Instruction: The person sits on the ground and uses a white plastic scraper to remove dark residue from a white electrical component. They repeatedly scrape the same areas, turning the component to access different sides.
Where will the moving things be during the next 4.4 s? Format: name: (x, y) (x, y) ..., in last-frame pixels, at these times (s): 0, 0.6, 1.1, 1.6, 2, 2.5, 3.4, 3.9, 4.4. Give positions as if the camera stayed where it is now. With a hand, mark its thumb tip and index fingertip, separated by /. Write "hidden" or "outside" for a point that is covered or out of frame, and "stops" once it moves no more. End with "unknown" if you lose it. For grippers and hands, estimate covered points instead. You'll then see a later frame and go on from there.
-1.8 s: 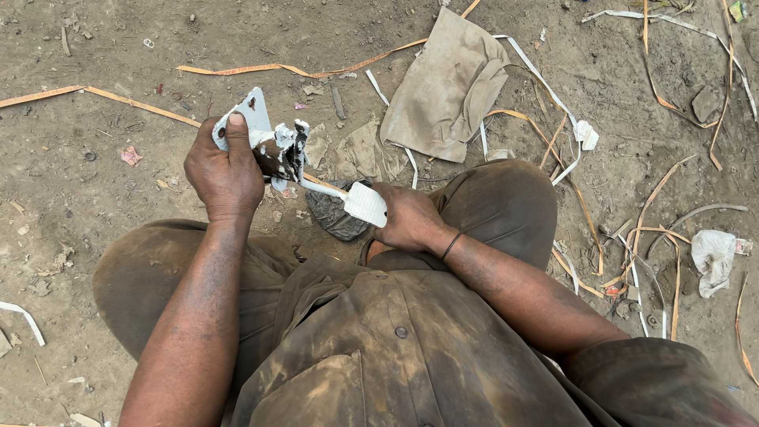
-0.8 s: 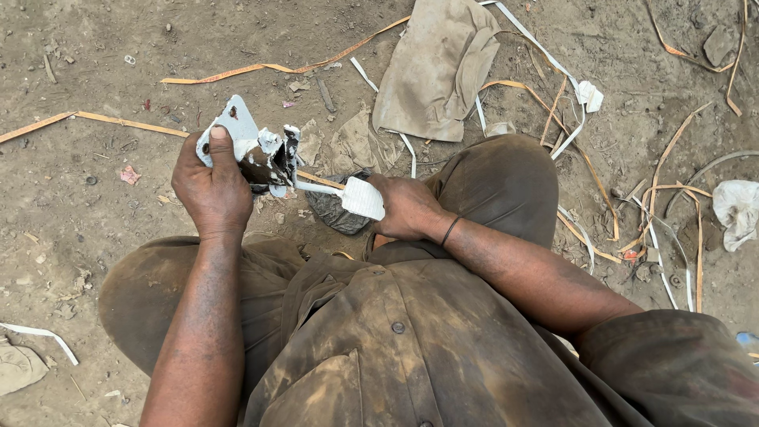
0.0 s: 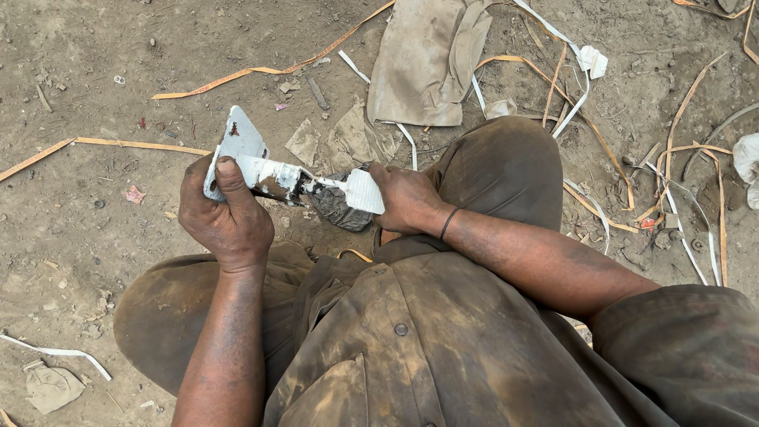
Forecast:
white metal bracket with mounting plate: (254, 168) (260, 171) (261, 171) (267, 174) (273, 175) (283, 181) (279, 168) (280, 164) (285, 164)
left hand: (226, 162)/(226, 157) (236, 167)/(233, 163) (239, 168)/(238, 163) (248, 173)/(241, 164) (256, 173)/(246, 165) (271, 176)/(262, 172) (284, 184)/(242, 155) (295, 202)/(239, 154) (315, 205)/(249, 156)

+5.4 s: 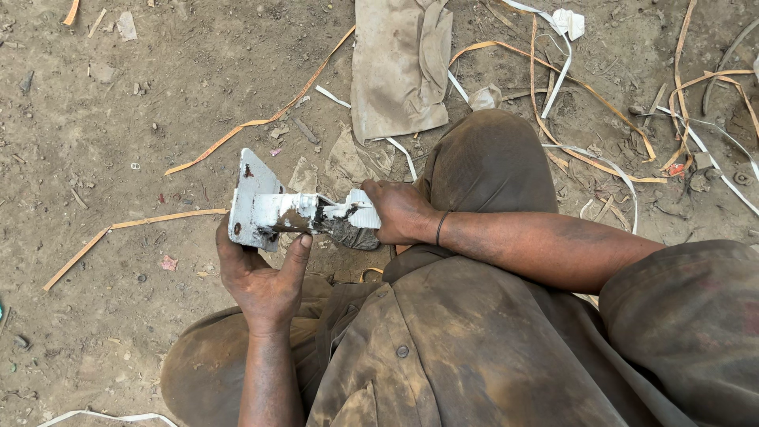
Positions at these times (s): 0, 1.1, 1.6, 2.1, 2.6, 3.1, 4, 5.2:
white metal bracket with mounting plate: (267, 206) (254, 220) (264, 220) (263, 226) (240, 221) (225, 226) stops
left hand: (304, 239)/(236, 210) (230, 236)/(218, 223) (229, 229)/(240, 214) (232, 232)/(240, 224) (208, 234)/(223, 227) (196, 243)/(212, 235) (207, 240)/(217, 231) (206, 242)/(220, 237)
right hand: (381, 230)/(372, 192) (369, 231)/(355, 201) (369, 236)/(359, 195) (368, 231)/(365, 178) (376, 247)/(359, 205) (376, 243)/(357, 197) (376, 247)/(361, 192) (377, 246)/(364, 197)

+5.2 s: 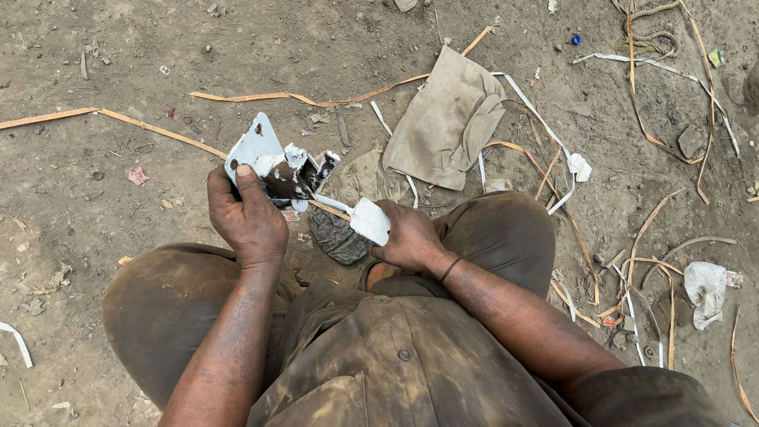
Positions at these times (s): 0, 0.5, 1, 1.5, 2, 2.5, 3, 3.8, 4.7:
white metal bracket with mounting plate: (269, 166) (282, 164) (298, 166) (309, 169) (318, 173) (315, 179) (307, 180) (307, 172) (287, 168)
left hand: (242, 168)/(249, 171) (261, 170)/(258, 166) (280, 173)/(273, 170) (287, 181)/(281, 172) (297, 188)/(290, 185) (296, 196)/(287, 188) (292, 200)/(277, 178) (291, 194)/(270, 154) (257, 173)/(264, 162)
right hand: (374, 254)/(380, 206) (378, 254)/(384, 207) (379, 250)/(389, 211) (378, 249)/(392, 214) (380, 242)/(387, 207) (379, 241)/(387, 207) (384, 242)/(387, 208) stops

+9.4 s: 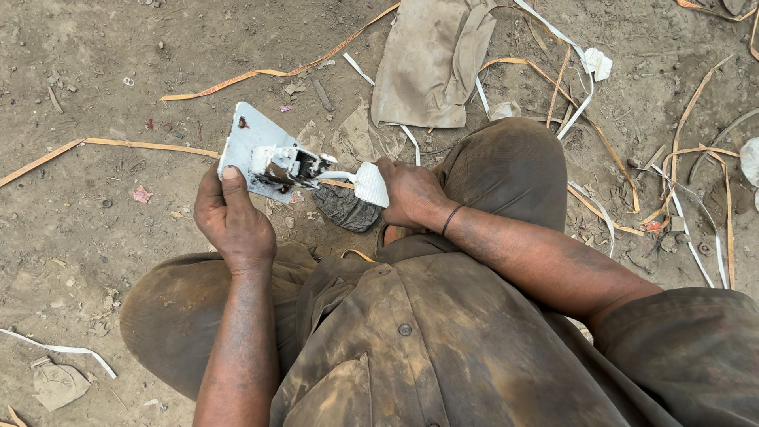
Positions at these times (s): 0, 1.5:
white metal bracket with mounting plate: (264, 158) (228, 127)
white pedal-shaped scraper with bent arm: (368, 184) (357, 11)
left hand: (226, 171)/(238, 158) (177, 103)/(190, 95)
right hand: (390, 212)/(389, 171) (377, 70)/(382, 23)

